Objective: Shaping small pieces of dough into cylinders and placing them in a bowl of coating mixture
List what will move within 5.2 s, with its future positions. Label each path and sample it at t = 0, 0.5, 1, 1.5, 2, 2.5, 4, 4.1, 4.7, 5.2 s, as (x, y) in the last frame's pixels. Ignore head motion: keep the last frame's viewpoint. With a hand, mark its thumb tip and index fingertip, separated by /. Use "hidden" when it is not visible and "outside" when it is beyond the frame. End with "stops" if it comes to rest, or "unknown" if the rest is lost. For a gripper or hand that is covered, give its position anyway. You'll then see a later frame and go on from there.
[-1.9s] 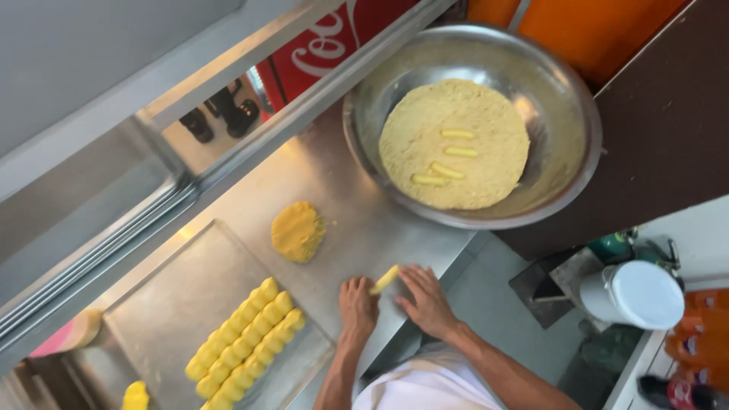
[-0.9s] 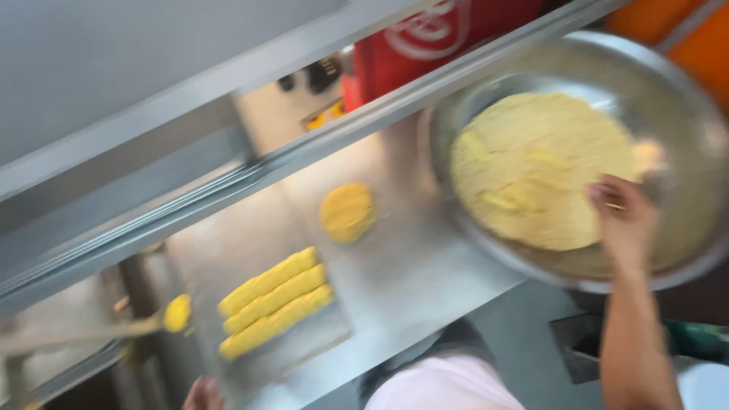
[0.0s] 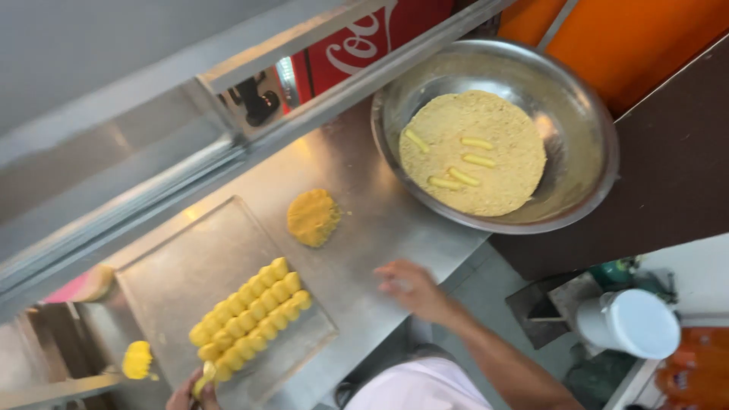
pale yellow dough piece: (205, 377) (366, 278) (352, 280) (351, 275) (364, 283) (353, 285) (362, 287) (365, 287) (368, 285) (370, 283)
left hand: (215, 371)/(214, 367) (366, 275)/(357, 268) (339, 292)/(329, 283) (358, 285)/(356, 280) (388, 326)/(379, 304) (347, 324)/(348, 315) (350, 278)/(346, 271) (351, 275)/(348, 272) (348, 285)/(344, 279) (358, 280)/(356, 276)
right hand: (381, 286)/(376, 275) (366, 272)/(367, 272) (309, 261)/(309, 246) (360, 273)/(351, 270) (396, 320)/(380, 303) (319, 230)/(313, 224) (354, 278)/(346, 266) (356, 275)/(354, 268) (370, 270)/(364, 264) (365, 271)/(363, 266)

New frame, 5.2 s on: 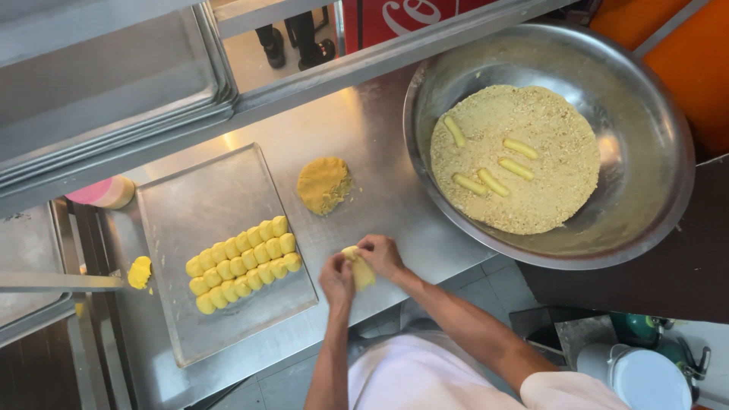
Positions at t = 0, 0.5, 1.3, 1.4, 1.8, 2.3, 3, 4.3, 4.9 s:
pale yellow dough piece: (359, 268) (350, 272) (355, 263) (355, 266) (354, 264) (360, 271) (371, 289) (375, 257) (373, 259)
left hand: (349, 261)/(348, 257) (317, 268)/(316, 257) (346, 259)/(345, 245) (344, 260)/(344, 248) (344, 257)/(341, 246) (356, 280)/(353, 269) (367, 302)/(364, 268) (361, 264)/(360, 238) (362, 269)/(367, 250)
right hand: (358, 254)/(357, 249) (309, 232)/(315, 227) (349, 257)/(345, 243) (348, 258)/(344, 245) (348, 252)/(343, 243) (366, 273)/(363, 262) (378, 295)/(368, 278) (370, 284)/(378, 257) (386, 271)/(383, 246)

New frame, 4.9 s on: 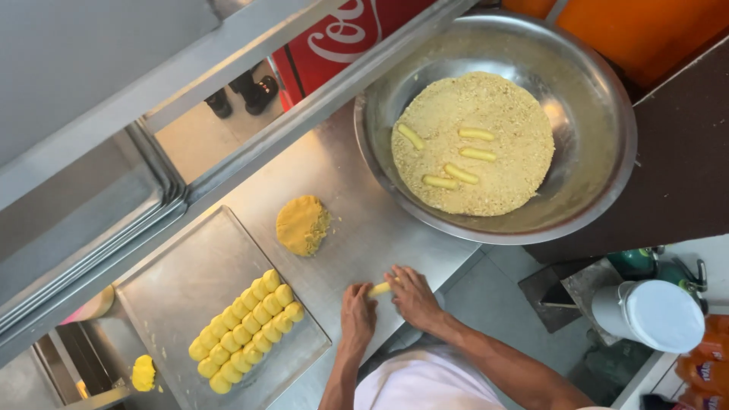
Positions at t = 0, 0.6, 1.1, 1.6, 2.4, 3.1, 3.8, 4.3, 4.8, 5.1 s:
pale yellow dough piece: (380, 288) (424, 180) (430, 131) stops
pale yellow dough piece: (198, 351) (198, 351) (198, 351) (194, 351) (355, 275) (358, 279) (363, 280) (362, 288) stops
left hand: (373, 304)/(372, 284) (367, 291)/(341, 268) (218, 397)/(204, 392) (192, 355)/(192, 347) (352, 270)/(344, 261) (364, 290)/(354, 279) (392, 328)/(381, 306) (343, 347)/(342, 334) (355, 345)/(354, 332) (355, 346)/(353, 331)
right hand: (396, 300)/(386, 277) (442, 181)/(439, 165) (428, 182)/(431, 173) (378, 277)/(378, 264) (353, 264)/(361, 258) (331, 243)/(330, 242) (398, 321)/(382, 303) (301, 251)/(302, 251) (314, 245)/(307, 236) (317, 242)/(321, 246)

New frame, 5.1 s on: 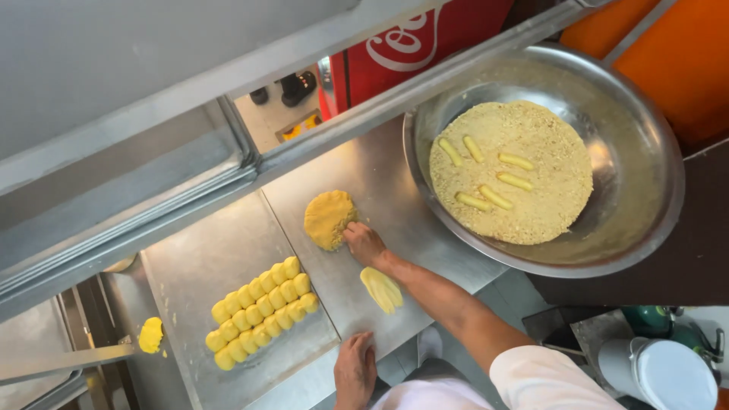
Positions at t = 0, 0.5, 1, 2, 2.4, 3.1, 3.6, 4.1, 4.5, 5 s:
left hand: (368, 349)/(369, 334) (371, 329)/(372, 317) (372, 291)/(361, 271) (360, 257)/(355, 242) (337, 302)/(330, 290) (357, 333)/(354, 321) (369, 297)/(369, 284) (375, 295)/(361, 273) (378, 293)/(371, 271) (384, 282)/(374, 274)
right hand: (346, 238)/(349, 243) (404, 275)/(403, 265) (380, 278)/(380, 269) (367, 218)/(362, 212) (355, 214)/(348, 211) (369, 222)/(364, 224) (405, 276)/(391, 267) (385, 283)/(380, 268) (385, 282)/(373, 266) (380, 275)/(380, 267)

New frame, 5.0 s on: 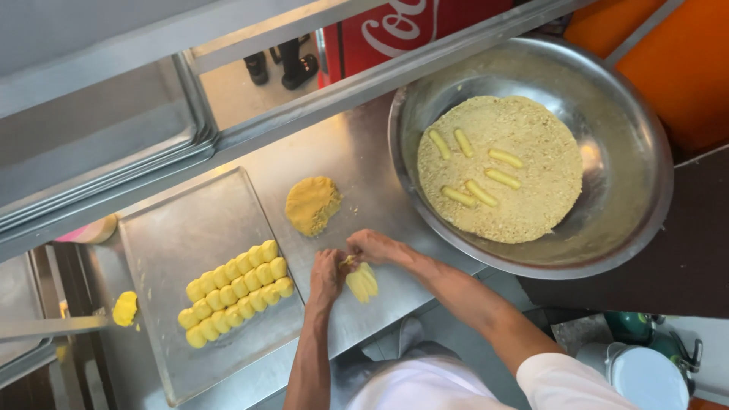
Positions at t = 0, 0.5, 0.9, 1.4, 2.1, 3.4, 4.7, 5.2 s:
pale yellow dough piece: (360, 279) (354, 269) (360, 276) (357, 277) (356, 275) (364, 283) (375, 298) (361, 291)
left hand: (356, 268)/(347, 260) (359, 287)/(353, 268) (345, 273)/(342, 271) (350, 273)/(356, 266) (332, 246)/(328, 239) (353, 273)/(350, 260) (368, 310)/(369, 285) (275, 328)/(263, 309)
right hand: (353, 261)/(353, 253) (366, 277)/(357, 268) (365, 265)/(364, 261) (362, 271)/(353, 264) (338, 229)/(338, 225) (362, 265)/(356, 257) (385, 302)/(373, 287) (315, 244)/(327, 214)

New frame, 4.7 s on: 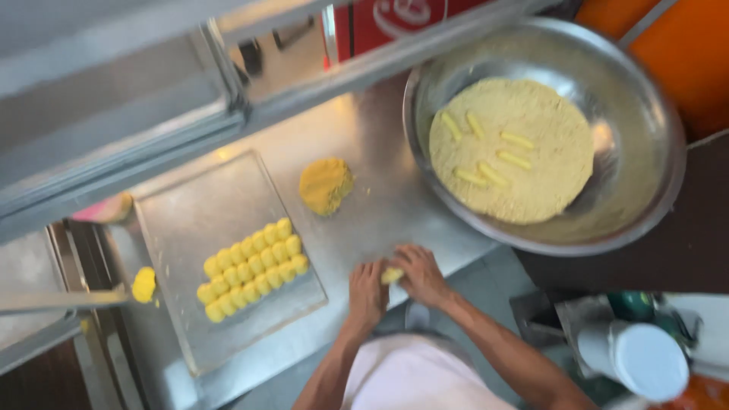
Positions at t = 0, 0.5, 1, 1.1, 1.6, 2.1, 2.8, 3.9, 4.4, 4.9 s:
pale yellow dough piece: (392, 274) (378, 268) (363, 262) (368, 263) (455, 221) (554, 156) (550, 119) stops
orange-yellow mound of filling: (326, 186) (326, 186) (326, 186) (326, 186) (326, 186) (326, 186) (328, 173) (352, 160) (335, 169) (327, 188)
left hand: (386, 286)/(386, 262) (297, 302)/(285, 284) (352, 289)/(342, 264) (360, 280)/(354, 262) (460, 224)/(459, 205) (445, 246)/(409, 229) (355, 181)/(320, 156) (382, 166)/(384, 159) (322, 180)/(316, 171) (265, 199)/(267, 181)
right hand: (401, 279)/(390, 264) (333, 222)/(344, 193) (373, 305)/(386, 273) (395, 291)/(405, 266) (470, 226)/(467, 205) (584, 143)/(584, 129) (503, 191)/(508, 168) (391, 177)/(397, 158) (338, 164)/(336, 158) (297, 199)/(303, 166)

